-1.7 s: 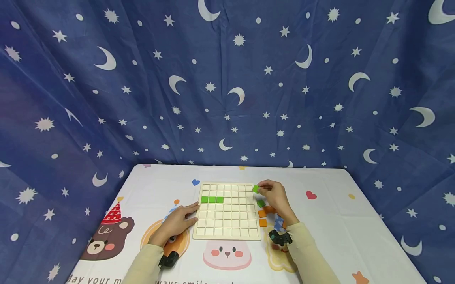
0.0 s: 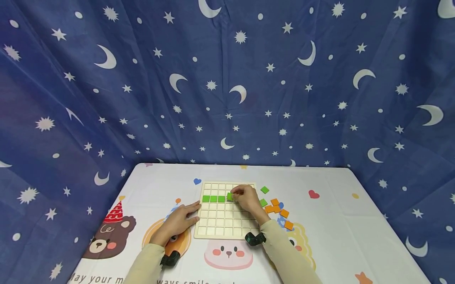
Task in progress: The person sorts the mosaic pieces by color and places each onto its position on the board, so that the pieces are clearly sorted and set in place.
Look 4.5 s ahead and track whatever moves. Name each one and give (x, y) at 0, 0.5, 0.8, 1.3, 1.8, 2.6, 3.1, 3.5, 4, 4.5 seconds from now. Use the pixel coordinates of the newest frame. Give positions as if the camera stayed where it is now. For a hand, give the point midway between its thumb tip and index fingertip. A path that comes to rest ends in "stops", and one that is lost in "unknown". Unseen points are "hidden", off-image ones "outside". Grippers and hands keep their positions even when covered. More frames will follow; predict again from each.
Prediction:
right hand: (231, 194) (230, 196) (230, 197) (229, 198) (229, 194) (243, 189) (254, 188) (260, 191) (264, 196) (263, 200)

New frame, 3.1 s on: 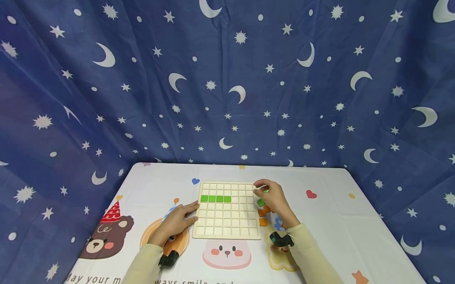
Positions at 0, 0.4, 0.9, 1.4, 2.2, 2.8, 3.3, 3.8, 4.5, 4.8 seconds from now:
green square mosaic tile: (261, 203) (261, 203) (261, 203) (260, 202) (261, 203) (261, 199) (258, 193) (248, 194) (240, 196) (238, 197)
right hand: (253, 187) (259, 191) (262, 196) (262, 200) (262, 201) (264, 198) (261, 193) (251, 194) (241, 195) (239, 195)

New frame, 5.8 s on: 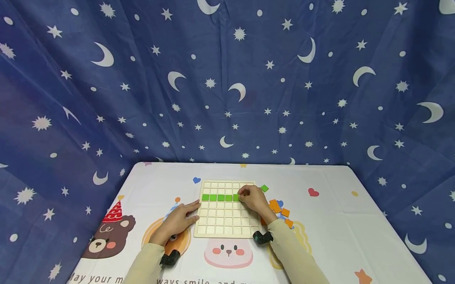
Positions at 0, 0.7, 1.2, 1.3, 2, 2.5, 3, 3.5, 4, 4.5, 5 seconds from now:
right hand: (238, 196) (238, 193) (243, 185) (244, 184) (258, 180) (266, 182) (267, 185) (264, 187) (265, 188) (267, 185) (271, 185)

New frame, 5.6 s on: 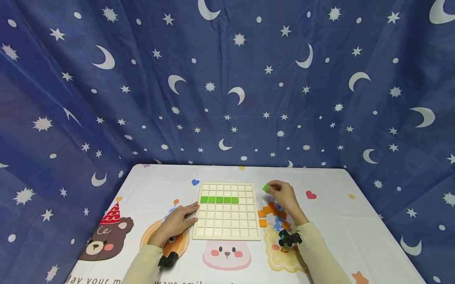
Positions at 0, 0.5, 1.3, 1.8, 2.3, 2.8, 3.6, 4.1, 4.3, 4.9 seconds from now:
green square mosaic tile: (267, 188) (259, 190) (249, 195) (245, 197) (243, 198) stops
right hand: (267, 187) (259, 190) (248, 194) (244, 196) (243, 196) (243, 198) (249, 193) (266, 196) (271, 199) (281, 208)

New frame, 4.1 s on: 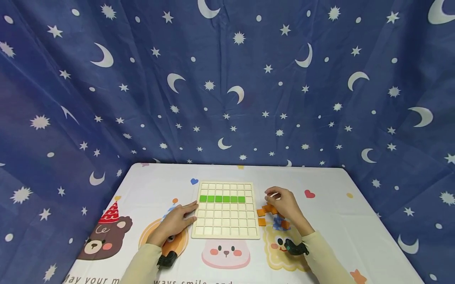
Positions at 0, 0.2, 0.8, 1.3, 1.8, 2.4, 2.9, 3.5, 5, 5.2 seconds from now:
orange square mosaic tile: (282, 213) (282, 213) (282, 213) (282, 213) (283, 212) (276, 205) (259, 200) (242, 200) (212, 203) (210, 203)
right hand: (265, 195) (270, 198) (280, 207) (280, 213) (281, 212) (274, 203) (257, 199) (240, 199) (212, 201) (209, 201)

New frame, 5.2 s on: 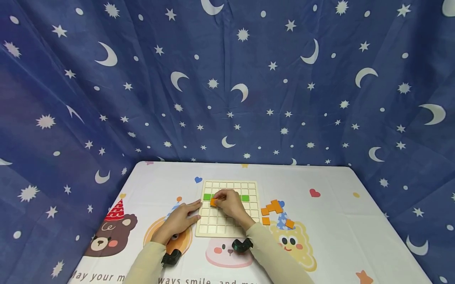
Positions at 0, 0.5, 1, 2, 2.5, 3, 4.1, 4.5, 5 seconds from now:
right hand: (213, 200) (208, 200) (206, 202) (208, 202) (209, 199) (214, 193) (249, 188) (262, 193) (271, 201)

